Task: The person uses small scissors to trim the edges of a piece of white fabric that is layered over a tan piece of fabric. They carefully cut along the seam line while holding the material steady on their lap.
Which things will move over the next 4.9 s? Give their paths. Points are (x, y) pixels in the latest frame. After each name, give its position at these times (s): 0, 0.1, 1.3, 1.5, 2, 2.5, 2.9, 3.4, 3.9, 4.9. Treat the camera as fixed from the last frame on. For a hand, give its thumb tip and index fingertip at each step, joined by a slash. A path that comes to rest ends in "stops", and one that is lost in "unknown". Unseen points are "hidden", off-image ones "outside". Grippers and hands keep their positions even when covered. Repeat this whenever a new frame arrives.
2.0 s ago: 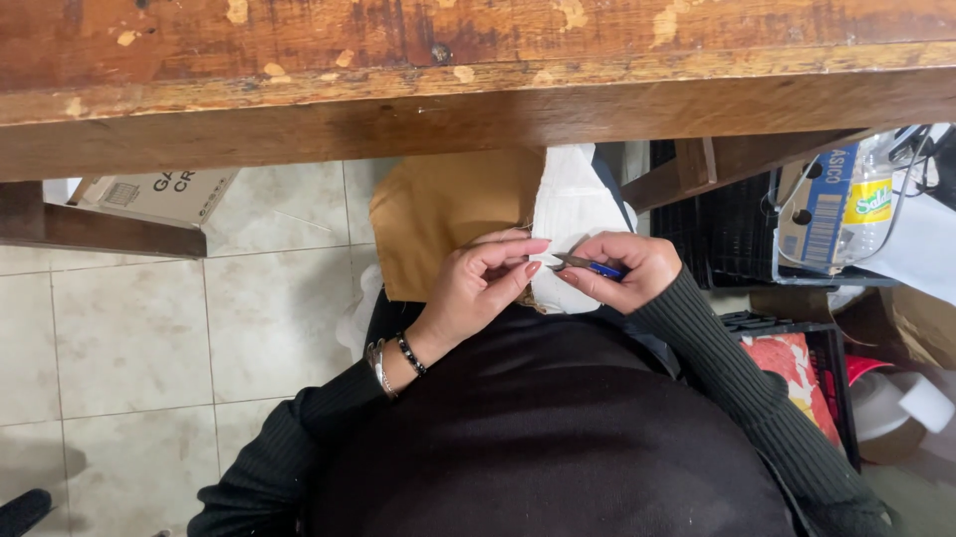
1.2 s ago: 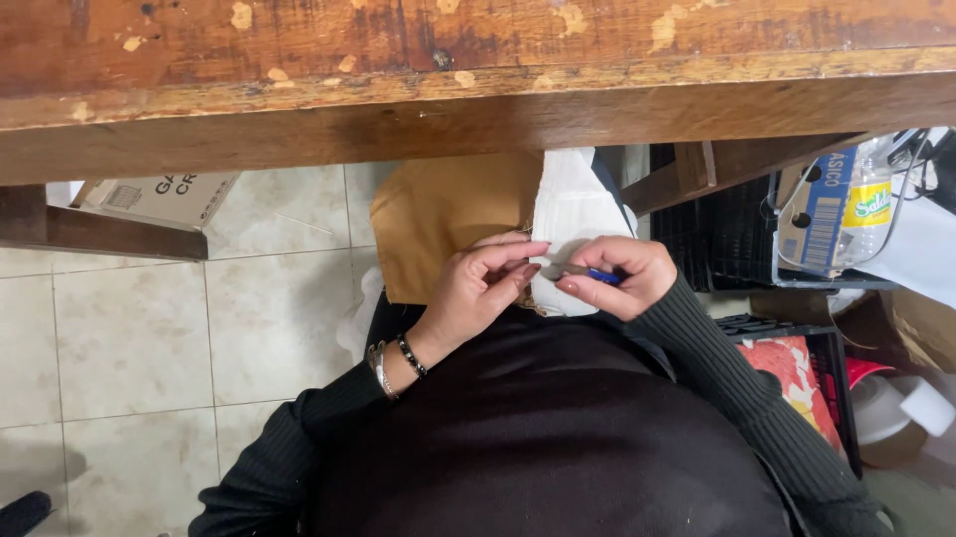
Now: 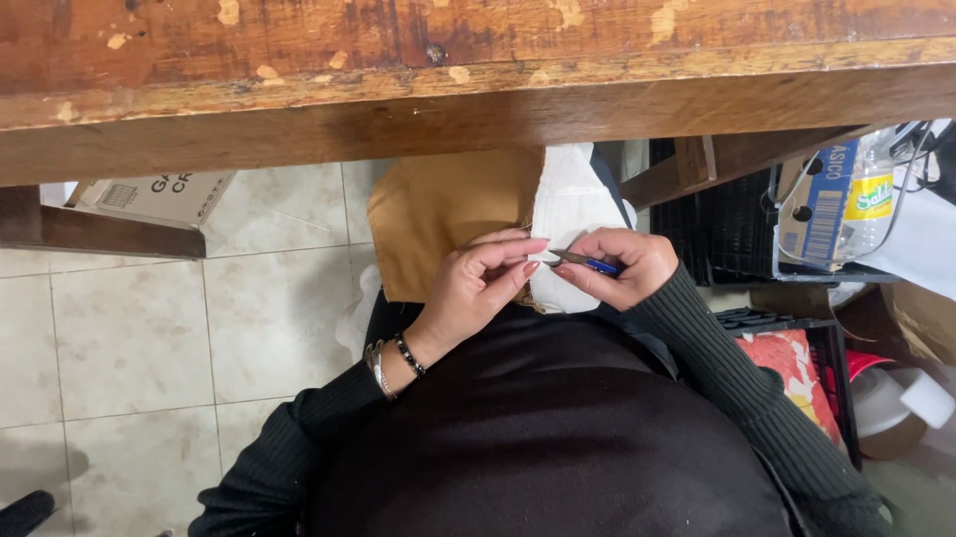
left hand: (534, 267)/(540, 240) (534, 267)/(539, 240) (532, 268)/(537, 241) (534, 268)/(539, 240) (534, 257)/(533, 222) (535, 261)/(524, 215) stops

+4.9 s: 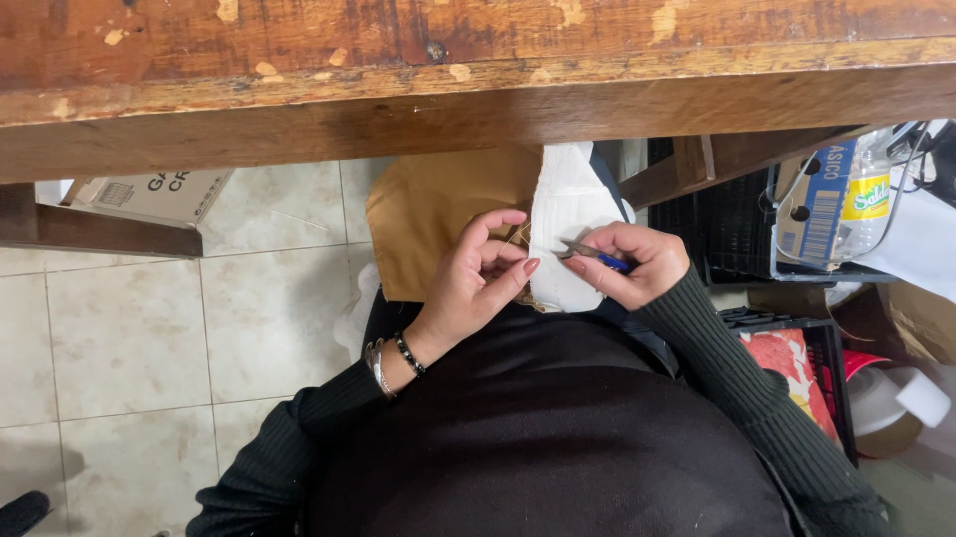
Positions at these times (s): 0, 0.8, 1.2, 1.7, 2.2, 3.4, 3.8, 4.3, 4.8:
small blue-handled thread snips: (597, 257) (587, 262) (589, 261) (600, 254) (592, 258) (600, 261) (593, 256) (586, 277) (577, 284)
left hand: (534, 265)/(522, 219) (535, 265)/(523, 219) (535, 265)/(523, 219) (534, 265)/(521, 221) (538, 257)/(525, 215) (536, 259)/(524, 215) (537, 258)/(526, 218) (527, 253)/(515, 225) (537, 263)/(547, 228)
right hand: (570, 258)/(579, 257) (559, 266)/(570, 263) (561, 265)/(572, 262) (572, 256)/(582, 255) (564, 262)/(575, 257) (568, 260)/(577, 261) (562, 261)/(573, 256) (553, 283)/(562, 276) (549, 294)/(554, 287)

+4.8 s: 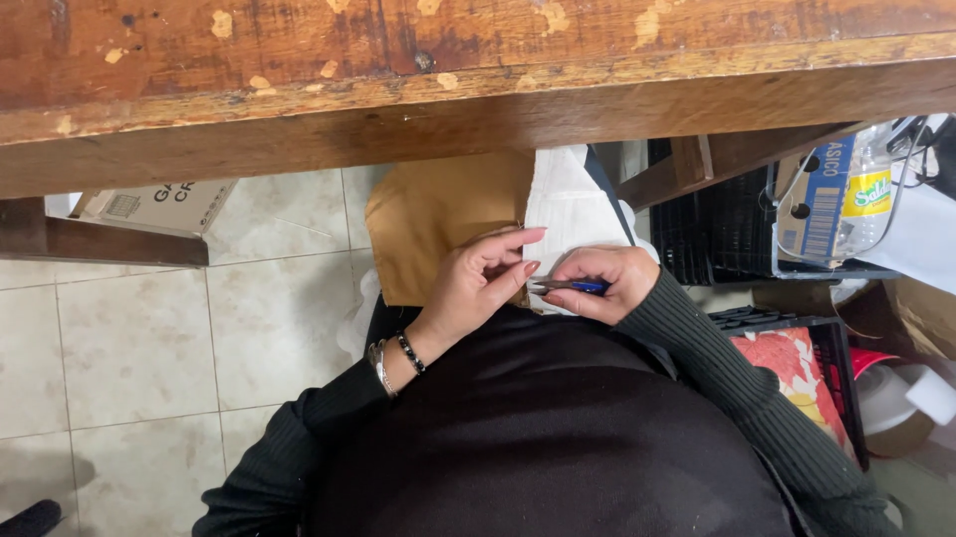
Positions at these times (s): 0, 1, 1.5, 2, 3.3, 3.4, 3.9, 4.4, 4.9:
small blue-handled thread snips: (572, 285) (585, 253) (578, 268) (586, 259) (590, 254) (588, 254) (581, 255) (581, 255) (573, 265)
left hand: (532, 265)/(540, 231) (534, 265)/(517, 231) (538, 259)/(521, 228) (532, 266)/(522, 236) (528, 256)/(520, 228) stops
right hand: (544, 296)/(550, 289) (558, 258)/(567, 255) (546, 272)/(553, 267) (560, 266)/(570, 259) (563, 257)/(573, 254) (558, 255)/(568, 252) (552, 258)/(563, 254) (551, 257)/(563, 252) (542, 273)/(552, 266)

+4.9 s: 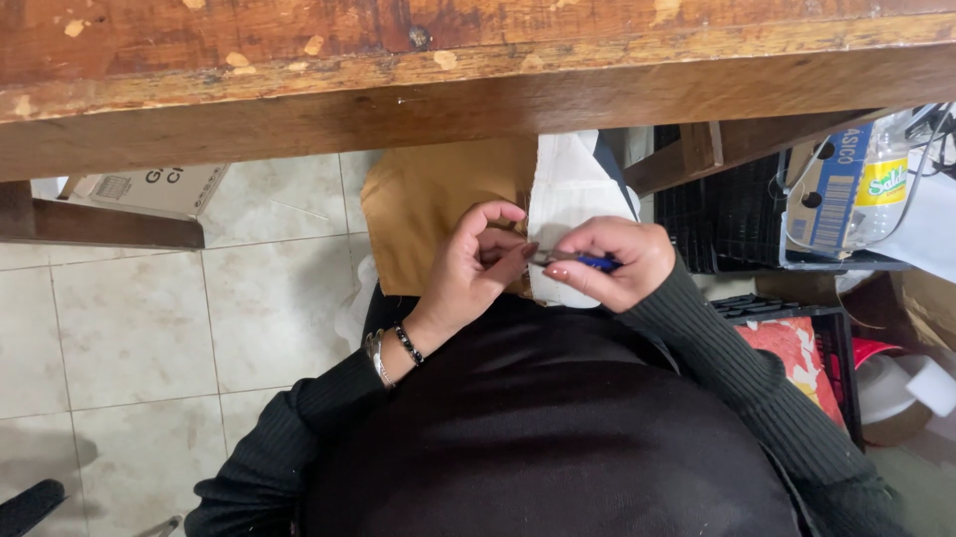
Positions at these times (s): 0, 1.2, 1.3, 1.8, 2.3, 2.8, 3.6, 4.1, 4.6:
small blue-handled thread snips: (580, 260) (595, 248) (591, 251) (627, 233) (599, 250) (592, 251) stops
right hand: (547, 268)/(558, 260) (559, 265)/(578, 246) (548, 265)/(563, 238) (589, 238)/(604, 225) (568, 247)/(581, 255) (565, 252)/(579, 260) (564, 251)/(576, 259) (563, 251)/(576, 259) (553, 266)/(571, 238)

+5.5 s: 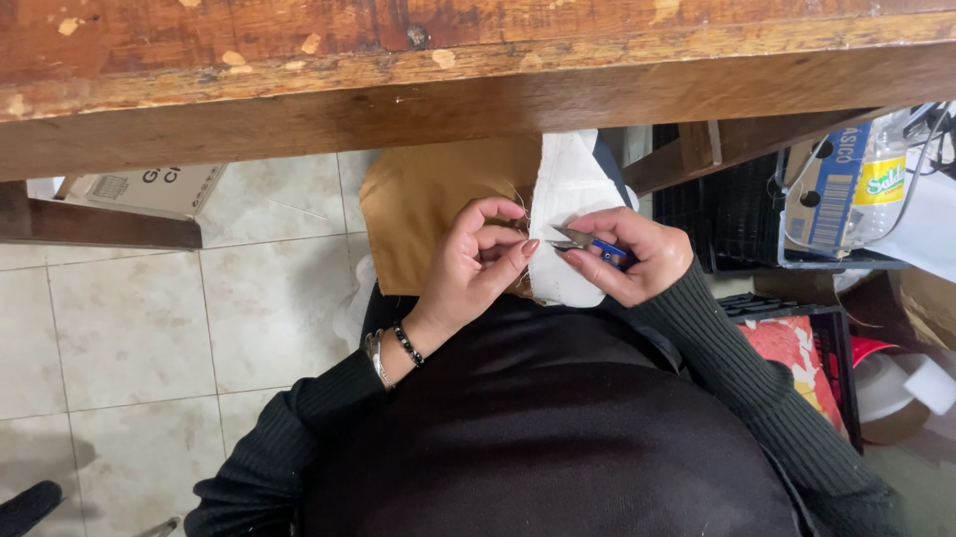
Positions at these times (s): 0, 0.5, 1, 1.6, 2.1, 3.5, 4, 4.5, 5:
small blue-handled thread snips: (593, 246) (590, 250) (587, 249) (586, 250) (582, 253) (590, 251) (622, 268) (593, 243) (590, 243)
right hand: (568, 251)/(575, 227) (567, 257)/(574, 234) (562, 256)/(570, 231) (562, 257)/(569, 234) (550, 258)/(555, 236) (551, 252)/(585, 239) (584, 287)/(611, 266) (575, 241)/(579, 249) (571, 241)/(575, 248)

